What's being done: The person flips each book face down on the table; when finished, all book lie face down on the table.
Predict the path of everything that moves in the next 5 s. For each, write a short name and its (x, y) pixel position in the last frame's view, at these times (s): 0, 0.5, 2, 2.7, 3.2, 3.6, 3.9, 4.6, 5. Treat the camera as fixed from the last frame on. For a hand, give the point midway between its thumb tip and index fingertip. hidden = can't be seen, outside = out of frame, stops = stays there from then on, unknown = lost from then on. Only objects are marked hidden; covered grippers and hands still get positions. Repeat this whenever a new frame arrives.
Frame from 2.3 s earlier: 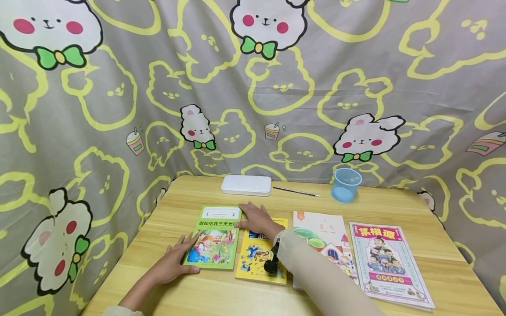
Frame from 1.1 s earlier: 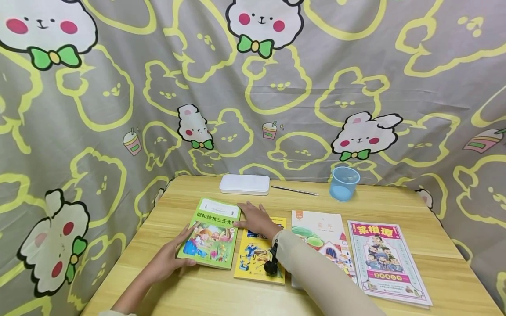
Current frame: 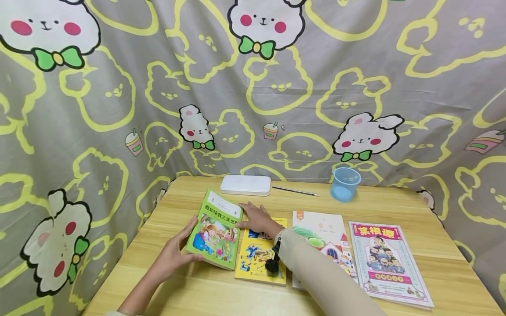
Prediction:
left hand: (200, 239) (204, 237) (213, 235) (207, 236) (208, 240) (214, 240) (218, 242) (223, 249) (223, 252)
right hand: (236, 215) (237, 215) (220, 188) (216, 190) (217, 192) (223, 194) (226, 195) (232, 205) (233, 209)

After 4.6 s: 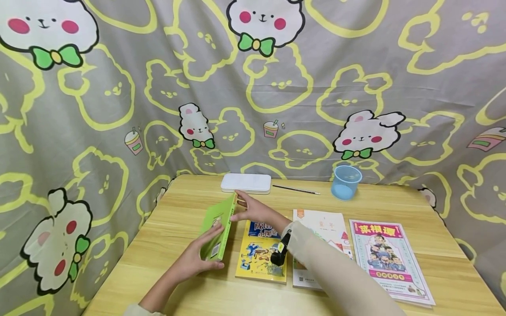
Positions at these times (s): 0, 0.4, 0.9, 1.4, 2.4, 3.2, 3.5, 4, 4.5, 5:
right hand: (232, 203) (233, 208) (235, 213) (237, 216) (240, 219) unknown

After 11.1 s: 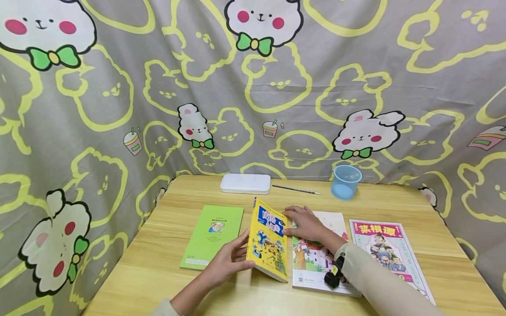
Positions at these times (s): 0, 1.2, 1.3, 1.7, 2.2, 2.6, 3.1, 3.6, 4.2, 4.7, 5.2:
left hand: (253, 246) (256, 245) (256, 245) (256, 245) (257, 245) (259, 245) (262, 247) (266, 248) (269, 255) (270, 257) (271, 259)
right hand: (282, 223) (277, 222) (276, 220) (269, 214) (264, 206) (262, 204) (263, 202) (267, 203) (272, 204) (275, 206) (281, 210)

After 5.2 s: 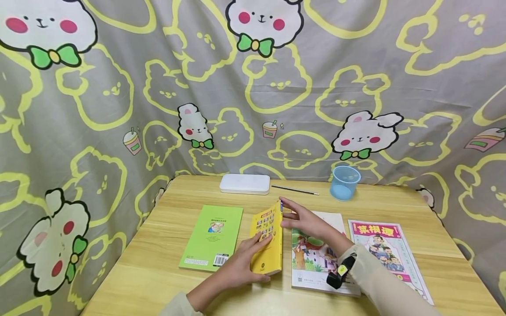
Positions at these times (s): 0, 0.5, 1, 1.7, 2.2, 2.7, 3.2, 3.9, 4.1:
right hand: (280, 210) (283, 214) (284, 219) (285, 223) (285, 225) (285, 225) (284, 225) (298, 225) (304, 224)

